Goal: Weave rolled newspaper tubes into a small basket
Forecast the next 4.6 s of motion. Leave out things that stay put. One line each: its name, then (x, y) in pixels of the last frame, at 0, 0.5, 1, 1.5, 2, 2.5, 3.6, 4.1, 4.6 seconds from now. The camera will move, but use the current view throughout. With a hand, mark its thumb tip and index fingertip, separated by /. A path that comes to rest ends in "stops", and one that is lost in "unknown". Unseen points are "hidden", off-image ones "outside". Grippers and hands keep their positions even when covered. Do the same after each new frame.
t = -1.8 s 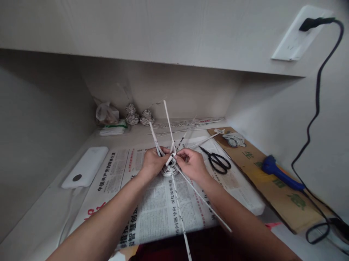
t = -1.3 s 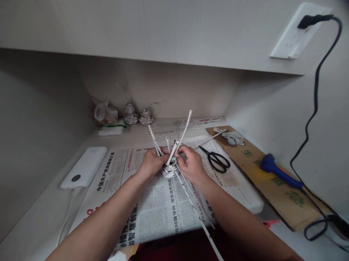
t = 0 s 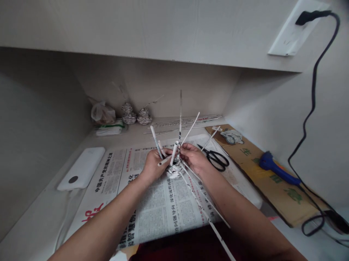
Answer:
small woven newspaper basket with long tube spokes: (174, 168) (175, 169) (174, 173) (168, 163) (168, 165) (170, 166) (170, 166) stops
left hand: (178, 158)/(177, 154) (179, 159)/(179, 156) (179, 162)/(177, 156) (167, 151)/(167, 150) (169, 151)/(168, 149) unknown
right hand: (178, 149)/(182, 149) (177, 147)/(179, 148) (173, 150)/(175, 150) (183, 149)/(189, 158) (181, 155)/(182, 159) (178, 154)/(176, 150) (177, 150)/(181, 153) (176, 150)/(178, 153) (174, 152)/(178, 155)

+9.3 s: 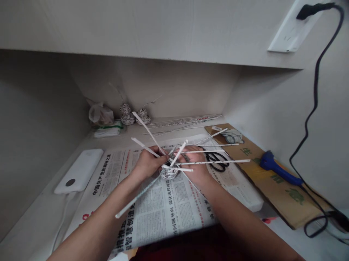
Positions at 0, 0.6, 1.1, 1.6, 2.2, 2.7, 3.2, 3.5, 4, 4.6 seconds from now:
small woven newspaper basket with long tube spokes: (170, 169) (169, 171) (170, 172) (172, 173) (173, 174) (174, 173) (175, 173) (174, 176) (175, 179) (174, 179)
left hand: (171, 156)/(169, 156) (169, 159)/(169, 158) (172, 159)/(172, 159) (173, 162)/(174, 162) (174, 161)/(175, 161) (173, 161)/(176, 162) (177, 161)/(176, 161) (179, 163)/(177, 157) (179, 167)/(178, 165) (179, 168)/(181, 163)

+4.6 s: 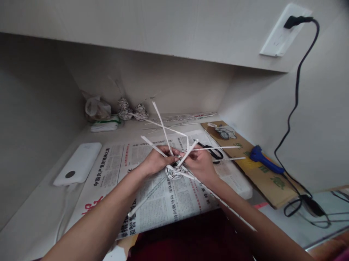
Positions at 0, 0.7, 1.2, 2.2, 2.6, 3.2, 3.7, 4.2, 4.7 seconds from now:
small woven newspaper basket with long tube spokes: (174, 170) (174, 170) (175, 169) (175, 165) (176, 166) (175, 168) (175, 166) (173, 160) (174, 160)
left hand: (179, 159)/(181, 155) (176, 158)/(178, 151) (177, 158)/(179, 152) (180, 155)/(178, 147) (180, 155)/(176, 148) (177, 157)/(178, 154) (175, 155)/(173, 154) (172, 150)/(171, 150) (172, 151)/(173, 152)
right hand: (181, 156)/(184, 154) (191, 162)/(183, 159) (192, 167)/(180, 162) (187, 155)/(186, 156) (180, 151)/(182, 152) (178, 152)/(179, 152) (185, 150)/(183, 154) (197, 153)/(190, 156) (176, 148)/(175, 149)

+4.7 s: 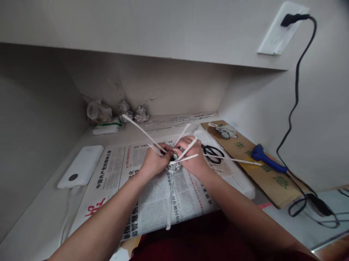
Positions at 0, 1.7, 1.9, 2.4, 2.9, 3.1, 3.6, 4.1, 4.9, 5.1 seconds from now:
small woven newspaper basket with long tube spokes: (174, 161) (178, 166) (179, 165) (181, 167) (178, 164) stops
right hand: (176, 149)/(175, 150) (178, 149)/(175, 150) (184, 153)/(185, 155) (180, 153)/(180, 155) (188, 158)/(189, 163) (190, 156)/(187, 158) (187, 155)/(186, 156) (184, 148)/(186, 149) (182, 147)/(185, 147) (183, 151)/(183, 148)

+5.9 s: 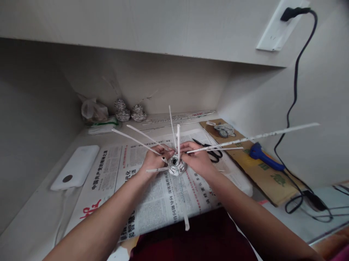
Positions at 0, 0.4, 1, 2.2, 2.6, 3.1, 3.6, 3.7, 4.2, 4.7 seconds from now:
right hand: (180, 153)/(179, 149) (180, 156)/(177, 151) (177, 152)/(176, 151) (184, 154)/(183, 157) (184, 155)/(183, 156) (203, 141)/(197, 146) (189, 154)/(184, 160) (187, 153)/(185, 160) (184, 155)/(182, 154) (182, 149)/(181, 142)

